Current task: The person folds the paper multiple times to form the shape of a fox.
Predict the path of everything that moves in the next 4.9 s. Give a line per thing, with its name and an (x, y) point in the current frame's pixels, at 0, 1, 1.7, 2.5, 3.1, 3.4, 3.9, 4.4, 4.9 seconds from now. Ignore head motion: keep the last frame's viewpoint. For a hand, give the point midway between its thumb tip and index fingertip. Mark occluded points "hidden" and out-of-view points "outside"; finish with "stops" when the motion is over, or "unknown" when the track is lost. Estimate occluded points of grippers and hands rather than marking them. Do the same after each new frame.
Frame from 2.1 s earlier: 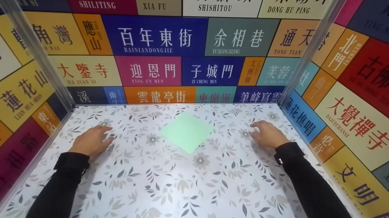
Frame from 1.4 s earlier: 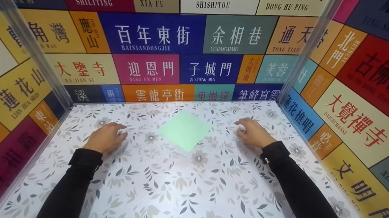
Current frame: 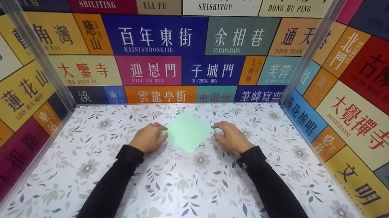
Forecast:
light green origami paper: (188, 131) (189, 131) (188, 131) (188, 133) (190, 137) (191, 140) (191, 142) stops
left hand: (172, 130) (181, 134) (179, 135) (180, 138) (181, 140) (182, 142) stops
right hand: (217, 128) (213, 132) (212, 133) (210, 134) (209, 135) (209, 136) (208, 139) (208, 143) (209, 144)

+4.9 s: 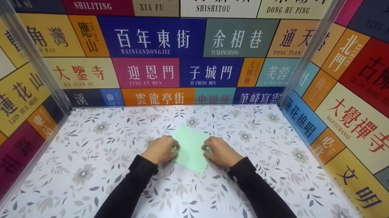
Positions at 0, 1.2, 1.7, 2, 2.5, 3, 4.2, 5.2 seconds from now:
light green origami paper: (191, 148) (188, 155) (188, 157) (188, 158) (189, 162) stops
left hand: (182, 148) (182, 147) (182, 148) (182, 150) (183, 152) (182, 153) (182, 138) (183, 137)
right hand: (207, 148) (205, 153) (205, 155) (204, 157) (209, 161) stops

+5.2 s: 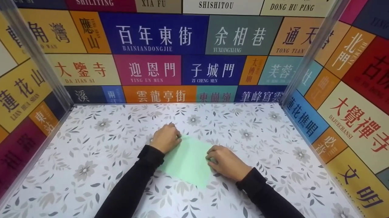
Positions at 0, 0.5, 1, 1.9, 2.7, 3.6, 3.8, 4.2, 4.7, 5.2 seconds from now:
light green origami paper: (187, 160) (187, 160) (189, 158) (190, 155) (193, 156) (196, 158) (196, 159) (197, 159) stops
left hand: (184, 135) (184, 134) (187, 131) (188, 131) (190, 137) (194, 148) (194, 150) (195, 152) (196, 154) (196, 158)

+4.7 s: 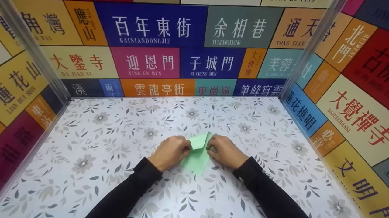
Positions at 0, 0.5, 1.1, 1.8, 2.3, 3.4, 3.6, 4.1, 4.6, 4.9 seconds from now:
left hand: (194, 147) (195, 151) (194, 154) (195, 156) (195, 158) (195, 156) (195, 157) (196, 160) (196, 160) (198, 163)

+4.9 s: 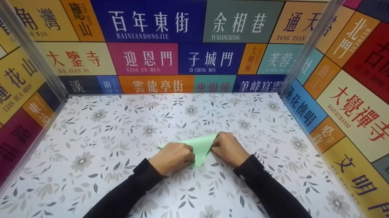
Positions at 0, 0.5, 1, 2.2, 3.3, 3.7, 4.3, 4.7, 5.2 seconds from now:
right hand: (216, 146) (215, 146) (215, 146) (215, 148) (216, 136) (203, 135) (197, 138) stops

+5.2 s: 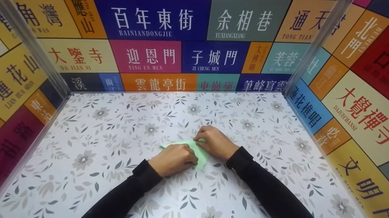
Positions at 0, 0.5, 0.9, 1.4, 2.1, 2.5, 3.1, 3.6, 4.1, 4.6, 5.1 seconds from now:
right hand: (199, 139) (199, 138) (199, 137) (199, 137) (199, 136) (199, 136) (199, 135) (200, 134) (203, 133) (207, 132) (211, 130)

